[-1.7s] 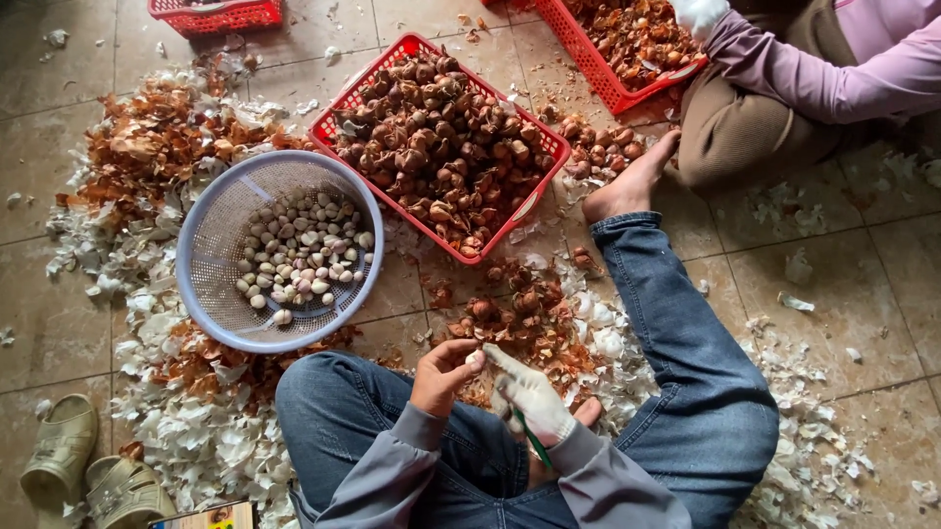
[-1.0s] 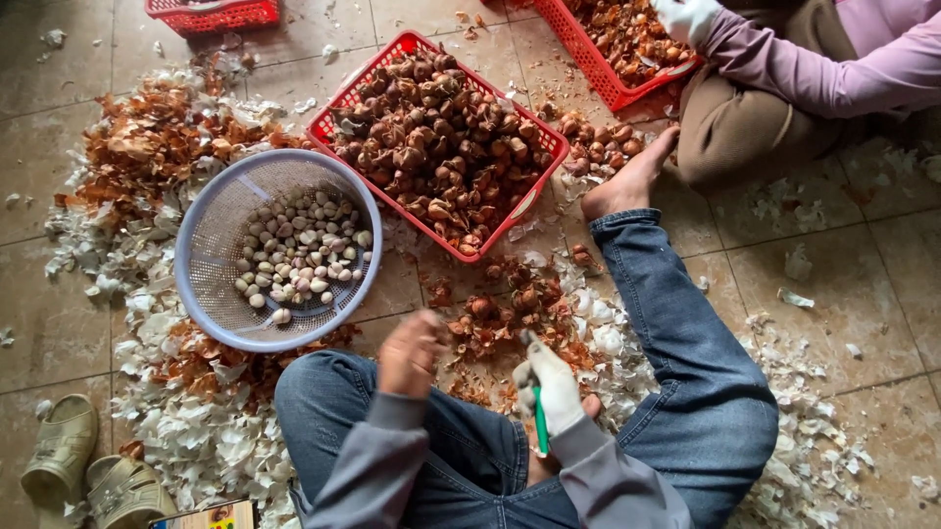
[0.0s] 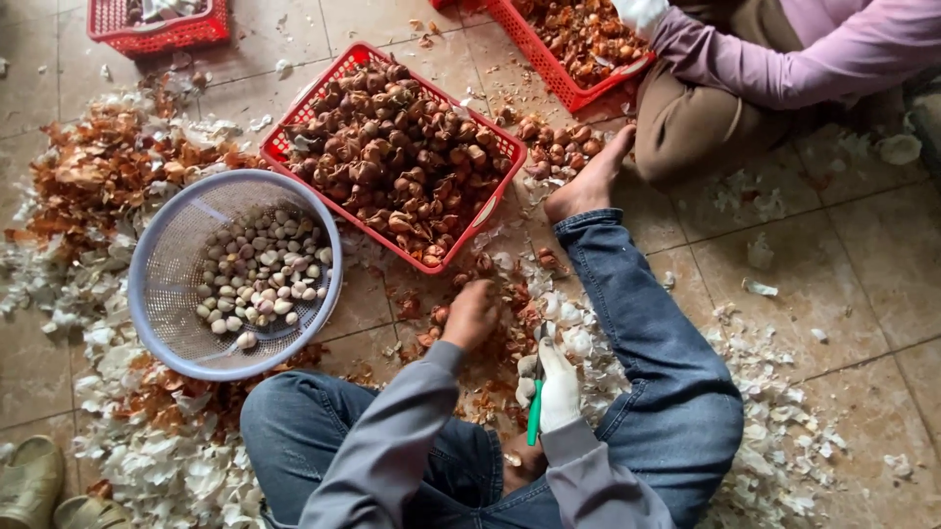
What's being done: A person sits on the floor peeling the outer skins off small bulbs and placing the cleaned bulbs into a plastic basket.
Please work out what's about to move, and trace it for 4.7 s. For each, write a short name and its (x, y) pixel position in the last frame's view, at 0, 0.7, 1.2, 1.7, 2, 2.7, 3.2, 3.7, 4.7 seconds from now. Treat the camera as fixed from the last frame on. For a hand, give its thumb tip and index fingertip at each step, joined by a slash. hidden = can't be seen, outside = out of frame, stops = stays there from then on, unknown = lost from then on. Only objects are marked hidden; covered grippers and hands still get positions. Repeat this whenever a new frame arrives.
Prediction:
green-handled knife: (538, 386) (502, 396) (512, 408) (500, 417) (497, 421) stops
small bulb: (487, 292) (472, 361) (465, 360) (461, 359) (464, 359) (453, 362) (447, 358) (454, 364) (453, 368)
left hand: (496, 314)/(492, 290) (478, 368)/(474, 351) (455, 363)/(449, 344) (447, 353)/(449, 342) (449, 355)/(448, 351) (446, 353)/(447, 349) (431, 348)/(443, 349) (443, 351)/(454, 345) (454, 381)/(459, 350)
right hand: (637, 132)/(594, 147) (643, 124)/(604, 142) (639, 124)/(610, 146) stops

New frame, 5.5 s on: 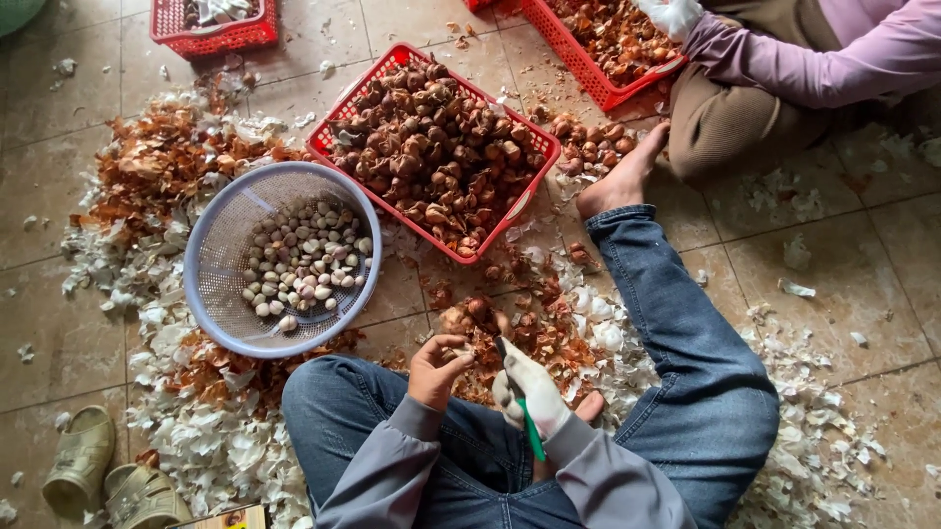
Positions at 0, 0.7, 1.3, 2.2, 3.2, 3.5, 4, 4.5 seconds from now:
green-handled knife: (520, 400) (512, 417) stops
small bulb: (465, 354) (480, 355) (484, 360) (477, 353) stops
left hand: (471, 357)/(460, 340) (479, 362)/(469, 350) (483, 367)/(473, 355) (477, 363)/(472, 341) (472, 365)/(466, 341) stops
right hand: (670, 129)/(643, 150) (640, 121)/(655, 139) (672, 124)/(629, 142) (669, 128)/(637, 148) stops

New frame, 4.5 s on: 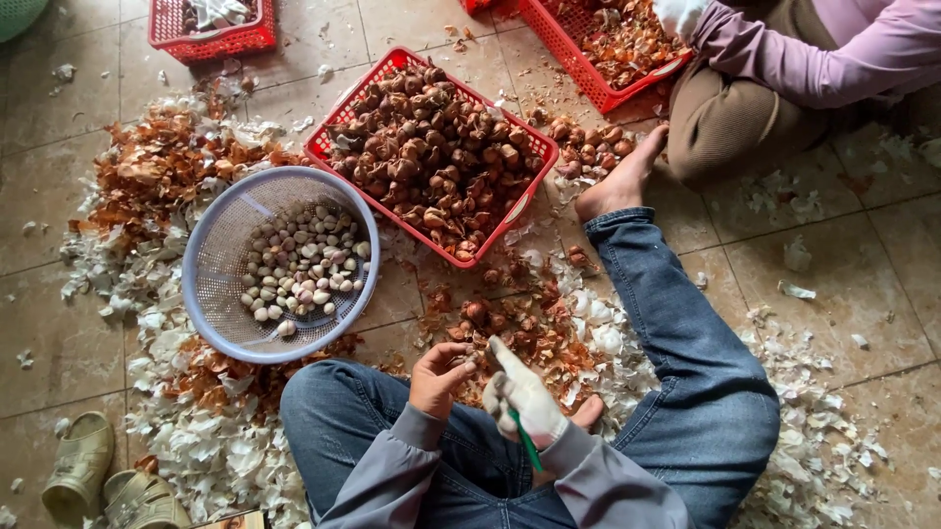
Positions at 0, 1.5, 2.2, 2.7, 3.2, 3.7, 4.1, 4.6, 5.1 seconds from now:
green-handled knife: (513, 413) (510, 419) (512, 416) (517, 411) (517, 408) (523, 402) (520, 409) (539, 391) (555, 385)
left hand: (473, 366)/(462, 349) (485, 374)/(471, 361) (472, 357)/(471, 346) (470, 355)/(473, 341) (475, 361)/(472, 341) (468, 356)/(469, 341) (461, 355)/(461, 336) (429, 303)/(434, 286) (522, 343)/(521, 333)

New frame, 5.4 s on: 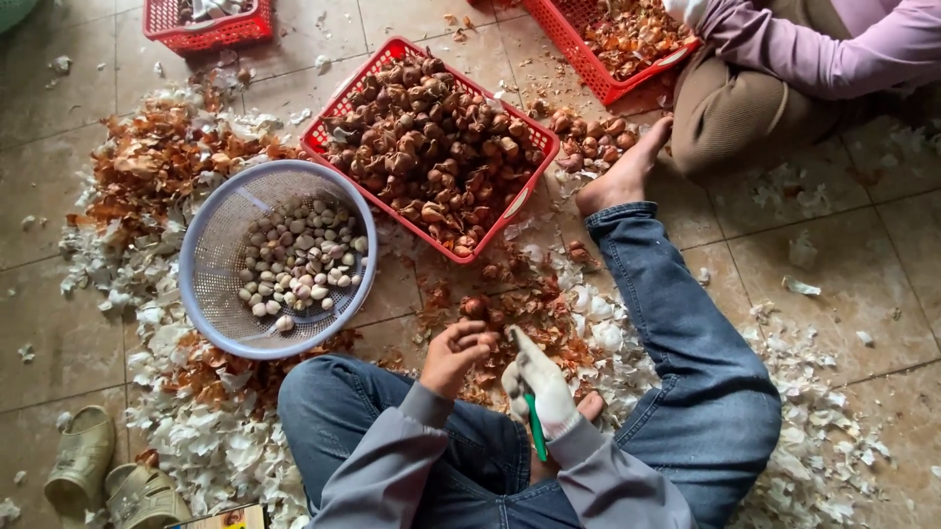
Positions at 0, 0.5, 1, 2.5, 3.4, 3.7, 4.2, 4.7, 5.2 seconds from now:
green-handled knife: (529, 397) (517, 413) (521, 408) (518, 410) (518, 403) (531, 392) (518, 412) stops
small bulb: (487, 341) (482, 355) (483, 357) (487, 357) (484, 355) (471, 345) (477, 353) stops
left hand: (489, 348)/(482, 321) (477, 355)/(474, 338) (481, 365)/(476, 342) (483, 365)/(482, 345) (491, 363)/(487, 342) (473, 352)/(466, 333) (482, 364)/(470, 342) stops

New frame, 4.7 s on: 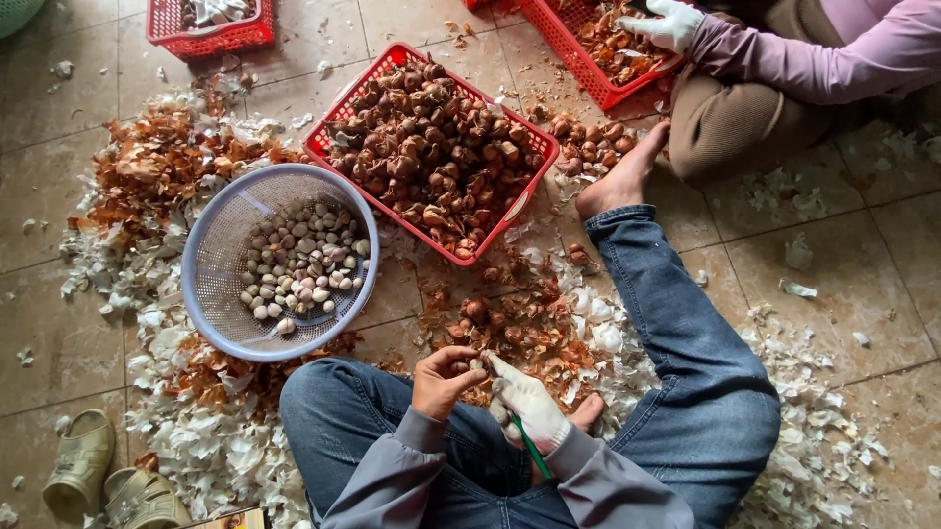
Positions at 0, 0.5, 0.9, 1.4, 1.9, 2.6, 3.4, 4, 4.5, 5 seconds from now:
left hand: (485, 373)/(474, 352) (481, 369)/(473, 352) (481, 369)/(479, 353) (476, 367)/(475, 350) (476, 362)/(476, 347) (465, 370)/(474, 340) (483, 369)/(475, 347) (471, 355)/(479, 342) (473, 365)/(474, 352) (481, 367)/(480, 350)

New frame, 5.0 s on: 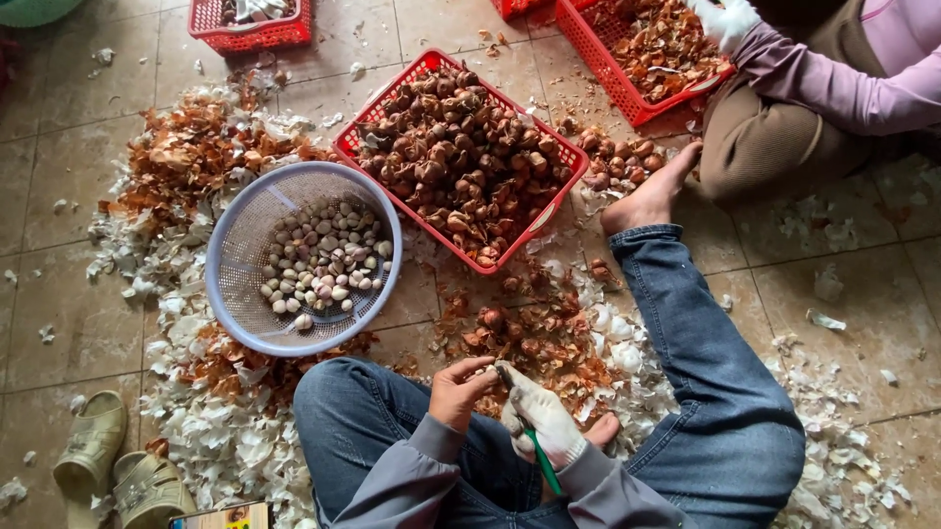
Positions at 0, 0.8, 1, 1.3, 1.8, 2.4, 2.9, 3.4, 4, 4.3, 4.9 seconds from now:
green-handled knife: (528, 428) (537, 420) (549, 411) (527, 426) (532, 427) (524, 430) (528, 424) (559, 401) (561, 399) (544, 402) (526, 415)
small bulb: (498, 370) (493, 367) (487, 365) (490, 368) (483, 366) (488, 366) (484, 365) (286, 252) hidden hidden hidden
small bulb: hidden hidden hidden hidden hidden hidden hidden hidden (542, 314) (521, 352) (506, 378)
left hand: (490, 375)/(490, 357) (492, 375)/(489, 352) (484, 368)/(487, 354) (483, 365)/(490, 354) (474, 358)/(481, 353) (488, 375)/(480, 359) (483, 370)/(477, 355) (301, 260)/(275, 255) (537, 324)/(543, 315) (516, 359)/(526, 348) (506, 387)/(505, 371)
right hand: (701, 150)/(671, 169) (696, 145)/(656, 164) (695, 146)/(655, 164) (694, 144)/(660, 165) (697, 148)/(651, 164) (695, 146)/(662, 169) (696, 145)/(670, 166) (692, 149)/(646, 159) (696, 146)/(647, 164) (706, 143)/(654, 161) (693, 150)/(649, 173)

